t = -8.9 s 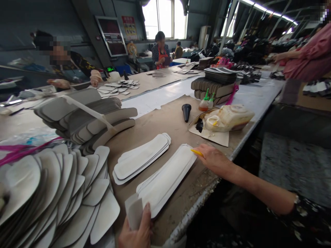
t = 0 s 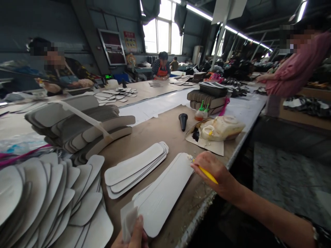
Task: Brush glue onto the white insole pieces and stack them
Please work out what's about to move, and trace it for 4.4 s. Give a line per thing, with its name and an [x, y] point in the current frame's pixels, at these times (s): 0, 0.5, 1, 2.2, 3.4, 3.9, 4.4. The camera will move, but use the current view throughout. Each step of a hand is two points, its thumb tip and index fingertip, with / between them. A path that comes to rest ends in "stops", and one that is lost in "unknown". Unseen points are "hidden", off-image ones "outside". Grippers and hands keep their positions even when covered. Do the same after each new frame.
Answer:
yellow-handled glue brush: [205, 172] [207, 179] [175, 203] [190, 207] [199, 159] [152, 197] [148, 201]
bunch of thin white fabric strips: hidden hidden [128, 223] [123, 224] outside [131, 241] [129, 237]
thin white fabric strip: hidden hidden hidden hidden [196, 188] [174, 199] [174, 198]
right hand: [193, 165]/[193, 169] [190, 182]/[192, 183] [168, 203]/[172, 207] [178, 210]/[180, 218] [186, 174]/[189, 177] [156, 208]/[159, 205] [153, 208]/[154, 205]

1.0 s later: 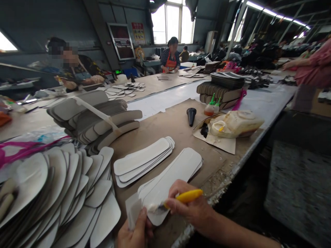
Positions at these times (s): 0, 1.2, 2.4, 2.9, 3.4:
yellow-handled glue brush: [178, 199] [194, 205] [206, 157] [157, 190] [153, 193]
bunch of thin white fabric strips: [134, 211] [129, 212] [139, 247] [137, 227] [134, 224]
thin white fabric strip: hidden hidden [202, 187] [179, 194] [179, 194]
left hand: [148, 205]/[149, 226] [145, 204]/[139, 214] [159, 227]/[158, 230] [152, 216]/[153, 227] [149, 211]/[150, 235]
right hand: [171, 198]/[175, 203] [180, 207]/[182, 215] [191, 172]/[194, 174] [160, 200]/[163, 198] [157, 200]/[159, 198]

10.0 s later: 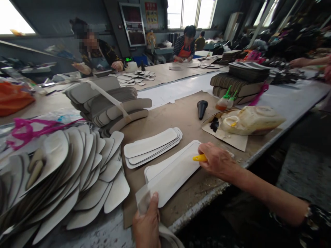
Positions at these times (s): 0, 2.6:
yellow-handled glue brush: [201, 158] [221, 145]
bunch of thin white fabric strips: [144, 200] [131, 203]
thin white fabric strip: [176, 176] [182, 179]
left hand: [156, 191]/[155, 205] [146, 192]/[145, 216]
right hand: [203, 158]/[201, 157] [207, 145]/[211, 154]

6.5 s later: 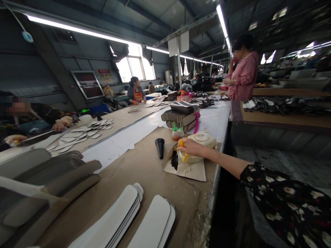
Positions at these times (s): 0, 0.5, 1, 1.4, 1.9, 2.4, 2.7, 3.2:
yellow-handled glue brush: [182, 145] [184, 140] [186, 146] [172, 191] outside [154, 247] [163, 242] [171, 232]
right hand: [178, 148]/[180, 148] [178, 141]/[182, 142] [182, 151]/[181, 152] [163, 190]/[164, 193] outside outside outside [163, 230]/[162, 233]

